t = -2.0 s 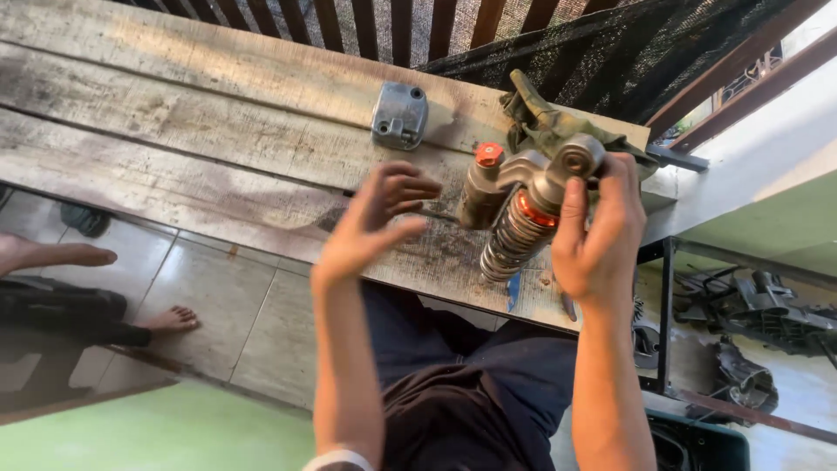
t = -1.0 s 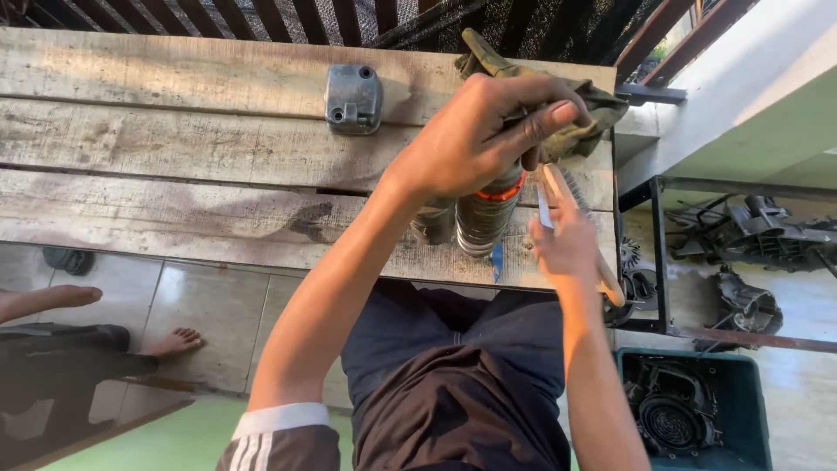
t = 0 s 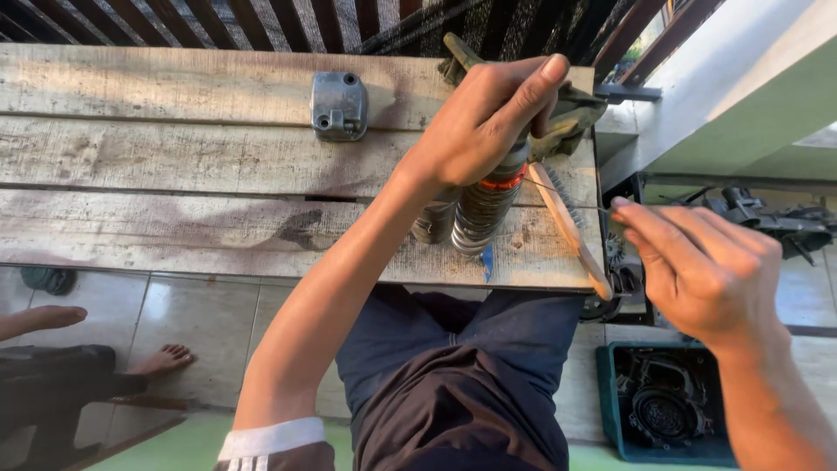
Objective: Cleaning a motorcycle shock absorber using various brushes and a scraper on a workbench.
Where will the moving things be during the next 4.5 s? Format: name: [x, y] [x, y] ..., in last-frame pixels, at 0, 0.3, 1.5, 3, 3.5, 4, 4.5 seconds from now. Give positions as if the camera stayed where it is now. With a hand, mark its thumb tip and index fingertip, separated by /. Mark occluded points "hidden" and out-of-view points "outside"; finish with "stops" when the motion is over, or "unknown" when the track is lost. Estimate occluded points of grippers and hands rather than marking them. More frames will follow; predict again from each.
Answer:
shock absorber with orange collar: [489, 190] [488, 188] [482, 187] [447, 181] [433, 182] [446, 171] [442, 170]
small knife with brown handle: [599, 209] [595, 195] [559, 192] [545, 231] stops
blue-handled paintbrush: [488, 260] [488, 260] [488, 260] [488, 260] [562, 216] [567, 166] [586, 141]
left hand: [560, 64]/[537, 120] [552, 57]/[532, 116] [548, 27]/[528, 102] [504, 63]/[480, 95] [498, 57]/[470, 100] [528, 13]/[500, 56] outside/[493, 16]
right hand: [628, 221]/[622, 201] [664, 201]/[609, 192] [623, 219]/[572, 195] [479, 262]/[485, 243] [600, 230]/[605, 219] [577, 185]/[610, 192] [594, 160]/[624, 167]

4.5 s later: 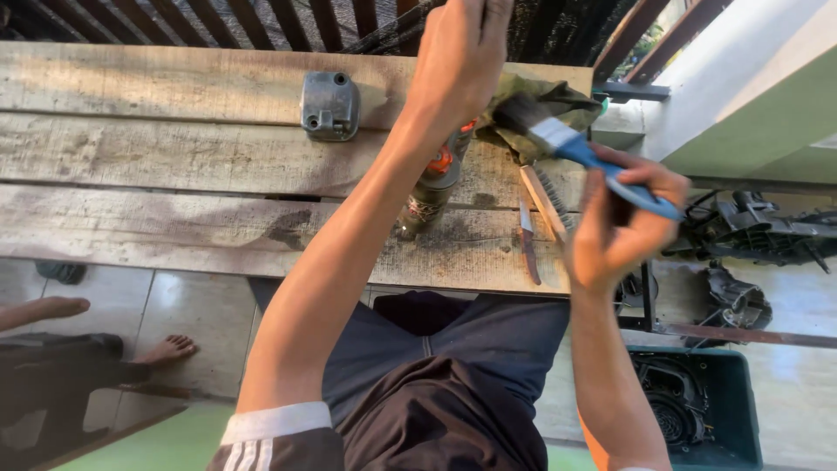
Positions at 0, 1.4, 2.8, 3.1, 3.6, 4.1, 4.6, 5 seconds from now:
shock absorber with orange collar: [438, 173] [428, 171] [406, 171] [410, 183] [410, 172] [405, 172] [412, 171] [390, 177]
blue-handled paintbrush: [579, 150] [552, 171] [544, 191] [508, 246] [536, 216] [547, 188] [521, 202] [517, 208]
left hand: outside/[492, 13] outside/[467, 36] [457, 63]/[448, 79] [476, 89]/[463, 97] [466, 74]/[441, 94] [463, 85]/[434, 91] [463, 97]/[436, 91] [427, 60]/[403, 94]
right hand: [594, 166]/[625, 174] [578, 197]/[603, 199] [600, 185]/[615, 182] [546, 232]/[573, 231] [583, 200]/[604, 209] [591, 184]/[608, 189] [589, 175]/[613, 179] [563, 192]/[585, 198]

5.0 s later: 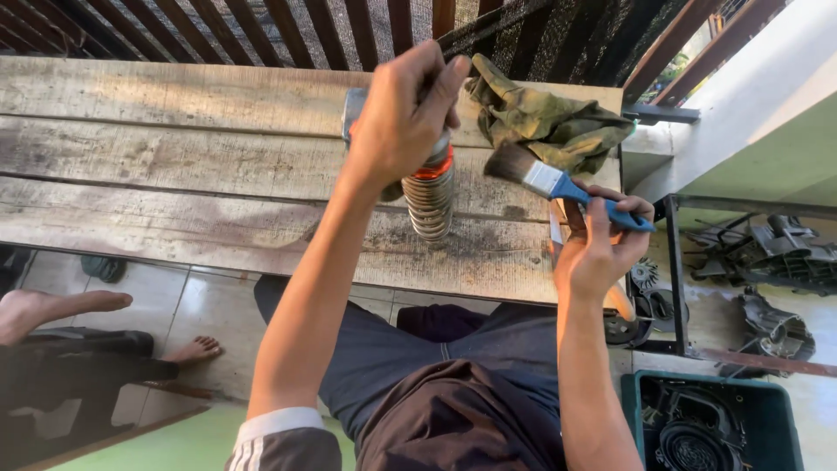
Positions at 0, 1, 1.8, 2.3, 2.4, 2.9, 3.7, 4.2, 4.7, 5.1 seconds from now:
shock absorber with orange collar: [428, 177] [431, 167] [440, 199] [459, 197] [449, 191] [496, 240] [509, 222] [521, 206] [524, 212] [527, 206]
blue-handled paintbrush: [564, 187] [574, 179] [548, 218] [536, 234] [517, 239] [581, 258] [591, 276] [584, 273] [579, 252] [507, 306]
left hand: [469, 68]/[443, 99] [484, 83]/[439, 106] [526, 150]/[459, 146] [528, 98]/[483, 132] [516, 86]/[467, 138] [594, 138]/[529, 180] [614, 109]/[548, 142] [628, 102]/[568, 138] [618, 73]/[581, 123] [612, 76]/[565, 120]
right hand: [593, 198]/[616, 204] [613, 196]/[631, 208] [595, 235]/[621, 231] [572, 242]/[593, 244] [559, 250]/[580, 250] [633, 273]/[653, 270] [634, 289]/[656, 288] [611, 281]/[639, 287] [563, 294]/[598, 317] [500, 349]/[547, 366]

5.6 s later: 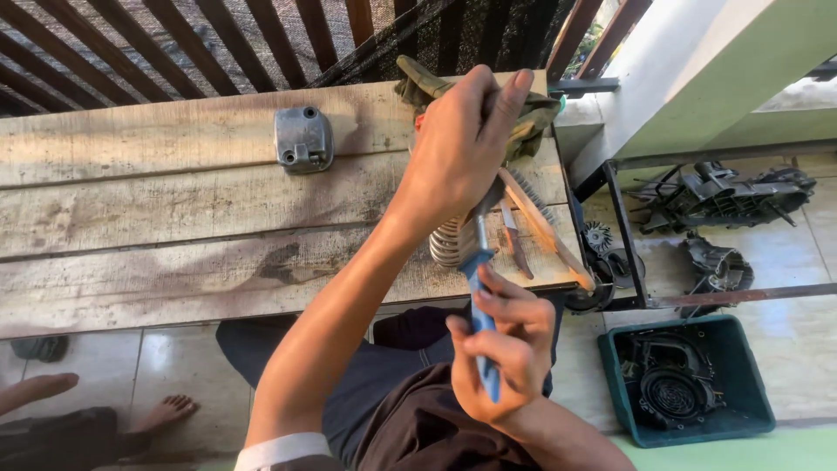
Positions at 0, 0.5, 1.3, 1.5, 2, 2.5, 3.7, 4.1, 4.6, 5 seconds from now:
shock absorber with orange collar: [451, 229] [453, 229] [459, 221] [463, 213] [453, 201] [451, 199] [424, 185] [422, 182] [441, 221] [445, 195]
blue-handled paintbrush: [479, 271] [539, 246] [627, 210] [548, 256] [634, 180] [635, 176] [543, 232] [505, 250] [509, 230] [555, 255]
left hand: [523, 78]/[488, 120] [524, 86]/[494, 122] [511, 98]/[487, 131] [508, 95]/[483, 129] [520, 105]/[496, 152] [494, 106]/[461, 161] [430, 75]/[413, 128] [427, 68]/[416, 116] [468, 70]/[450, 113] [443, 107]/[436, 106]
right hand: [447, 320]/[475, 334] [567, 271]/[600, 269] [663, 233]/[690, 246] [597, 261]/[623, 254] [673, 194]/[692, 214] [664, 195]/[685, 218] [571, 242]/[595, 245] [527, 252]/[546, 255] [548, 242]/[574, 249] [591, 270]/[622, 279]

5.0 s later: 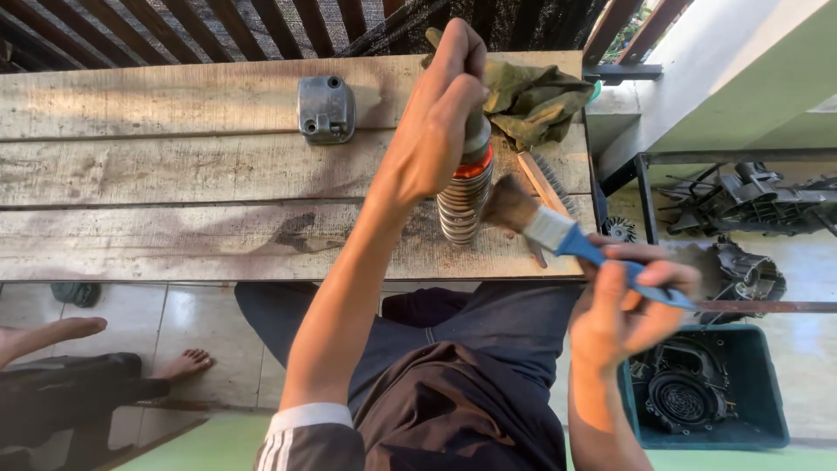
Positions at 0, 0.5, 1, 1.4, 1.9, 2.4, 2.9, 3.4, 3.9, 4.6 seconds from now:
shock absorber with orange collar: [467, 173] [444, 165] [474, 194] [460, 164] [454, 150] [454, 133] [456, 124] stops
blue-handled paintbrush: [575, 243] [550, 237] [570, 178] [586, 210] [547, 154] [540, 195] [536, 205] [556, 185] [548, 151] [594, 149]
left hand: [471, 80]/[464, 79] [477, 84]/[425, 71] [509, 44]/[480, 54] [473, 16]/[447, 39] [457, 25]/[430, 54] [438, 40]/[416, 66] [453, 20]/[430, 43] [469, 2]/[445, 18] outside/[448, 9] outside
right hand: [613, 260]/[645, 272] [574, 246]/[596, 250] [569, 206]/[597, 225] [583, 231]/[619, 240] [538, 182]/[562, 196] [542, 213]/[572, 222] [549, 218]/[577, 226] [559, 193]/[581, 205] [568, 151]/[593, 160] [609, 155]/[633, 166]

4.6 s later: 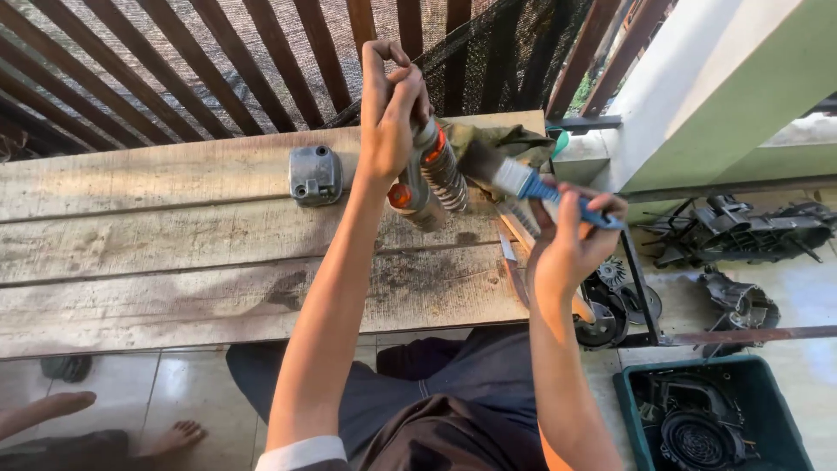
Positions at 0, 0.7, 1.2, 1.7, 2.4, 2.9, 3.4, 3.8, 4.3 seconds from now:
small knife with brown handle: [511, 266] [511, 266] [526, 270] [497, 174] [494, 156] [496, 142] [500, 138] [479, 146] [488, 137]
blue-handled paintbrush: [535, 187] [459, 268] [458, 277] stops
left hand: [414, 70]/[405, 60] [417, 78]/[415, 67] [428, 66]/[427, 60] [440, 58]/[447, 48] [432, 57]/[437, 51] [432, 58]/[438, 48] [429, 50]/[438, 45] [430, 58]/[436, 55] [429, 65]/[434, 63]
right hand: [568, 191]/[590, 199] [475, 276]/[499, 246] [555, 286]/[557, 272] [551, 170]/[555, 152] [541, 160]/[544, 138] [563, 129]/[535, 134] [577, 114]/[530, 121] [538, 129]/[504, 127] [567, 119]/[519, 117]

